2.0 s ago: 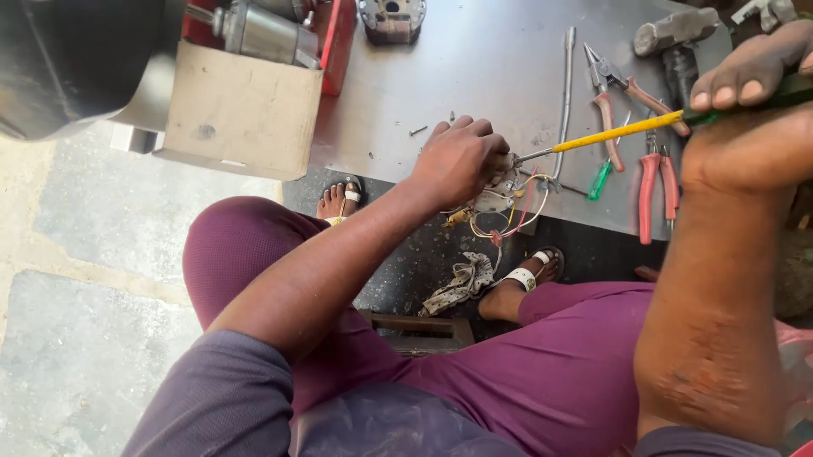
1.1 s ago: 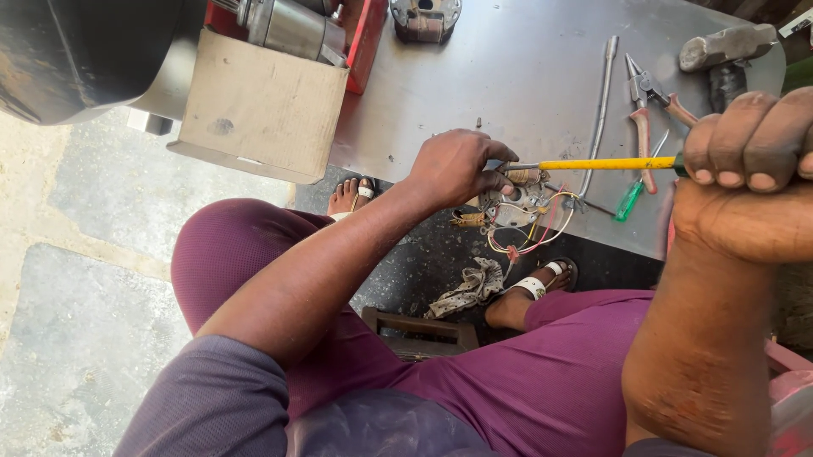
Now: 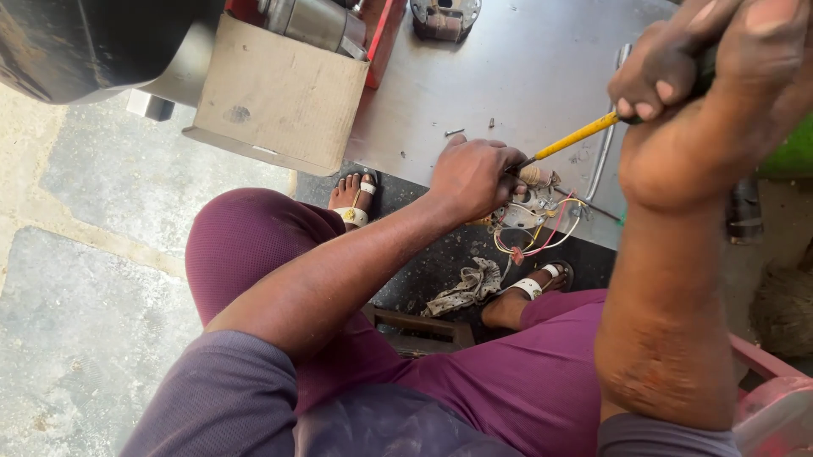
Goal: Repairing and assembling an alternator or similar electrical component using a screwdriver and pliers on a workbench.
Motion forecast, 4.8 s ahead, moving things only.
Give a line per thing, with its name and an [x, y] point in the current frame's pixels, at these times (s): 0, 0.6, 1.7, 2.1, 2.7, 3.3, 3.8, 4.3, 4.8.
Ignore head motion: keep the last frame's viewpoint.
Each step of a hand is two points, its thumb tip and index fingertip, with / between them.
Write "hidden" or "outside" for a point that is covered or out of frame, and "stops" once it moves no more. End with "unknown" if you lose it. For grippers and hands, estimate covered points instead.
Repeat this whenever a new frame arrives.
large screwdriver with green handle and yellow shaft: [603, 122] [622, 117] [669, 151] [687, 163] [695, 197] [672, 164] [691, 161] [632, 187] [577, 203]
stator plate with coil and wires: [530, 203] [535, 201] [506, 225] [535, 208] [526, 211] [529, 210] [533, 210] [530, 188] [529, 188]
left hand: [523, 185]/[520, 169] [526, 183]/[523, 167] [524, 180]/[518, 169] [532, 197]/[524, 163] [530, 204]/[527, 171] [533, 198]/[527, 172] [535, 199]/[522, 178] [532, 166]/[529, 145] [481, 100]/[480, 89]
right hand: [726, 31]/[664, 57] [797, 32]/[718, 88] [632, 67]/[561, 108] outside outside outside outside/[809, 151] [605, 172]/[618, 160] [553, 199]/[557, 182]

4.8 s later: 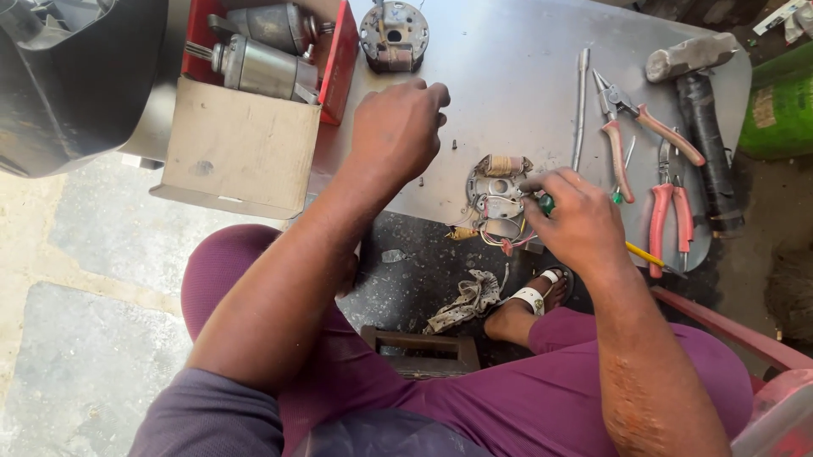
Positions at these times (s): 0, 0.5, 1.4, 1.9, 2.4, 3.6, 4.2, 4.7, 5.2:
large screwdriver with green handle and yellow shaft: [549, 204] [552, 207] [554, 194] [551, 197] [556, 203] [549, 199] [597, 188] [743, 222] [690, 198]
stator plate with coil and wires: [500, 194] [505, 191] [506, 186] [506, 187] [518, 199] [514, 209] stops
left hand: [441, 116]/[440, 105] [449, 142]/[457, 144] [417, 167]/[421, 171] [423, 172]/[432, 171] [512, 169]/[518, 166] [519, 183]/[514, 177] [516, 194]/[522, 180] [514, 196]/[517, 186] [512, 195]/[513, 184]
right hand: [525, 202]/[527, 185] [528, 201]/[525, 186] [535, 191]/[532, 173] [534, 194]/[530, 177] [535, 198]/[539, 178] [529, 197]/[546, 176] [559, 180]/[579, 164] outside outside

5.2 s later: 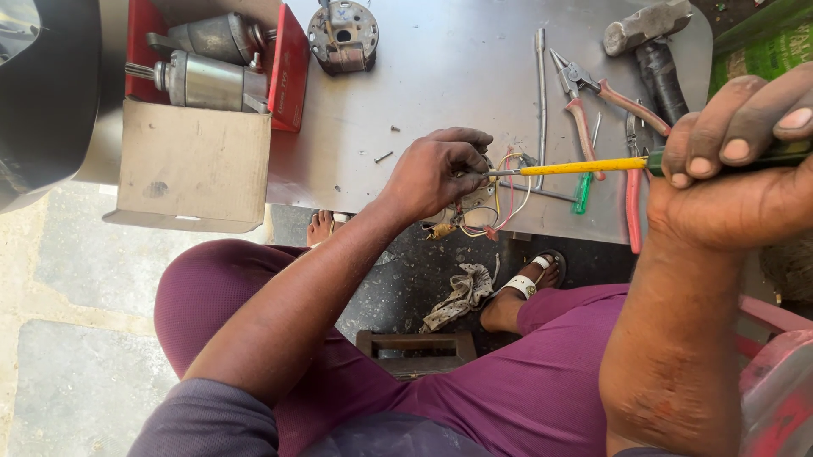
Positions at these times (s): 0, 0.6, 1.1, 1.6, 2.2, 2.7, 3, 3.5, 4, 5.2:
large screwdriver with green handle and yellow shaft: [642, 163] [577, 84] [594, 119] [595, 112] [581, 130] [576, 123] [584, 103] [596, 111] [612, 112] [611, 125]
right hand: outside/[757, 152] [548, 111]/[594, 40] [528, 146]/[535, 131] [531, 144]/[546, 130] [520, 153]/[520, 129] [526, 155]/[523, 132] [521, 136]/[541, 116] [521, 138]/[538, 118] [528, 134]/[551, 121] [525, 140]/[544, 124]

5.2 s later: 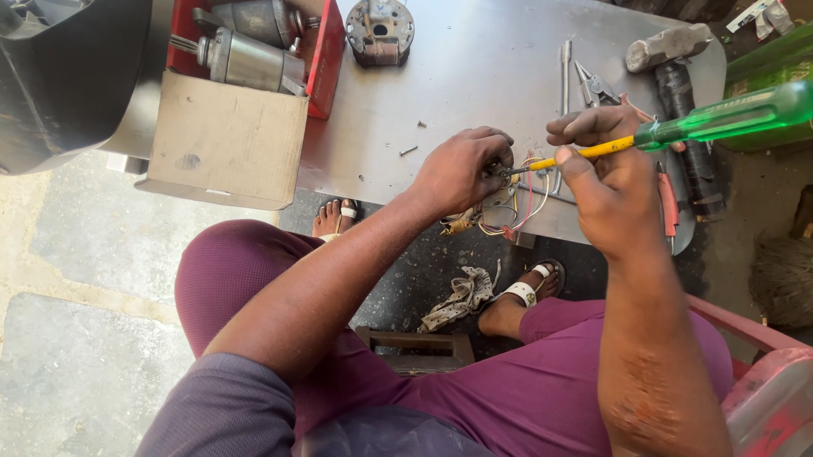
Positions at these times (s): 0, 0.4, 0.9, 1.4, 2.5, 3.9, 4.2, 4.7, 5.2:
large screwdriver with green handle and yellow shaft: [642, 137] [633, 118] [617, 149] [633, 133] [651, 166] [614, 138] [626, 126] [635, 129] [685, 180]
right hand: [555, 146]/[575, 132] [562, 143]/[575, 124] [538, 155]/[555, 133] [544, 149]/[574, 135] [688, 177]/[778, 95] [709, 114]/[708, 63] [720, 102]/[717, 64] outside/[745, 102] [769, 109]/[708, 157]

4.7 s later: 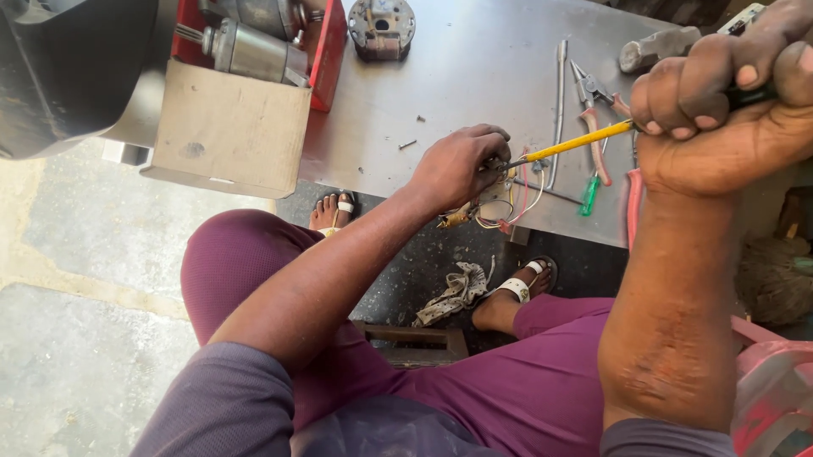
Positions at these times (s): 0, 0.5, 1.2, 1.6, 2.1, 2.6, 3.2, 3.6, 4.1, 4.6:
large screwdriver with green handle and yellow shaft: [625, 127] [669, 175] [533, 293] [491, 272] [526, 270] [541, 246] [560, 219] [575, 221] [574, 222] [554, 221]
stator plate with coil and wires: [495, 188] [497, 183] [496, 180] [498, 174] [497, 167] [496, 164] [497, 163] [493, 158] [501, 159] [508, 170]
small yellow wrapped coil: [455, 218] [455, 218] [456, 226] [463, 233] [515, 200] [523, 173] [525, 158] [514, 202] [521, 195] [503, 217]
left hand: [493, 175]/[496, 160] [495, 171]/[498, 154] [495, 146]/[468, 135] [490, 144]/[472, 141] [492, 140]/[474, 137] [473, 197]/[469, 176] [474, 182]/[470, 178] [470, 158]/[460, 155] [470, 173]/[484, 142] [487, 188]/[517, 172]
right hand: [786, 63]/[723, 104] [743, 110]/[690, 154] [445, 248]/[465, 218] [465, 241]/[471, 223] [520, 209]/[517, 187] [531, 176]/[544, 159] [536, 163]/[546, 152] [529, 215]/[534, 192] [533, 209]/[537, 187] [522, 231]/[519, 212]

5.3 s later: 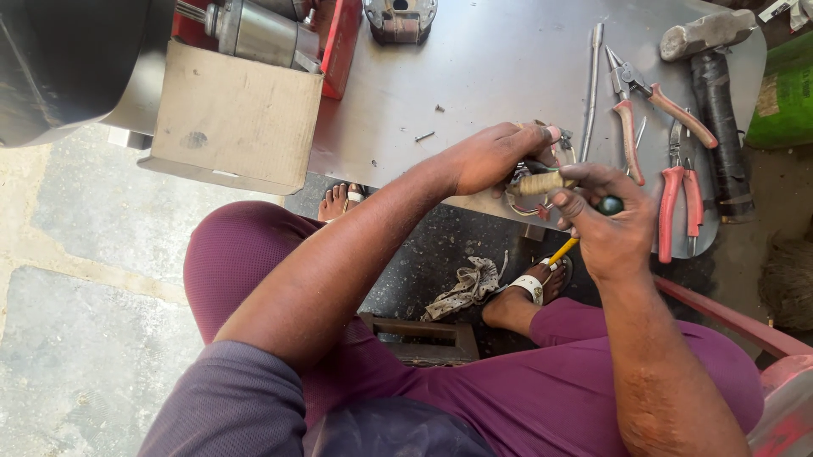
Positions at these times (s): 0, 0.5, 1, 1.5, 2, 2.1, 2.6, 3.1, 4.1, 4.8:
large screwdriver with green handle and yellow shaft: [578, 236] [586, 231] [573, 224] [578, 204] [559, 206] [555, 206] [616, 254] [622, 253] [605, 251] [535, 227]
stator plate with coil and wires: [533, 169] [537, 184] [522, 172] [514, 161] stops
small yellow wrapped coil: [540, 183] [559, 165] [540, 171] [535, 177] [512, 175] stops
left hand: [554, 129]/[547, 174] [556, 156]/[545, 147] [512, 164]/[524, 149] [483, 166]/[469, 162] [482, 163]/[476, 163] [478, 162]/[478, 164] [475, 161]/[476, 163] [489, 159]/[485, 169] [487, 171]/[482, 161] [486, 170]/[484, 162]
right hand: [553, 197]/[565, 174] [572, 170]/[587, 154] [551, 185]/[562, 157] [543, 194]/[558, 168] [524, 193]/[540, 179] [522, 194]/[535, 178] [533, 191]/[535, 168] [530, 193]/[528, 171] [503, 205]/[510, 189] [519, 205]/[523, 191]

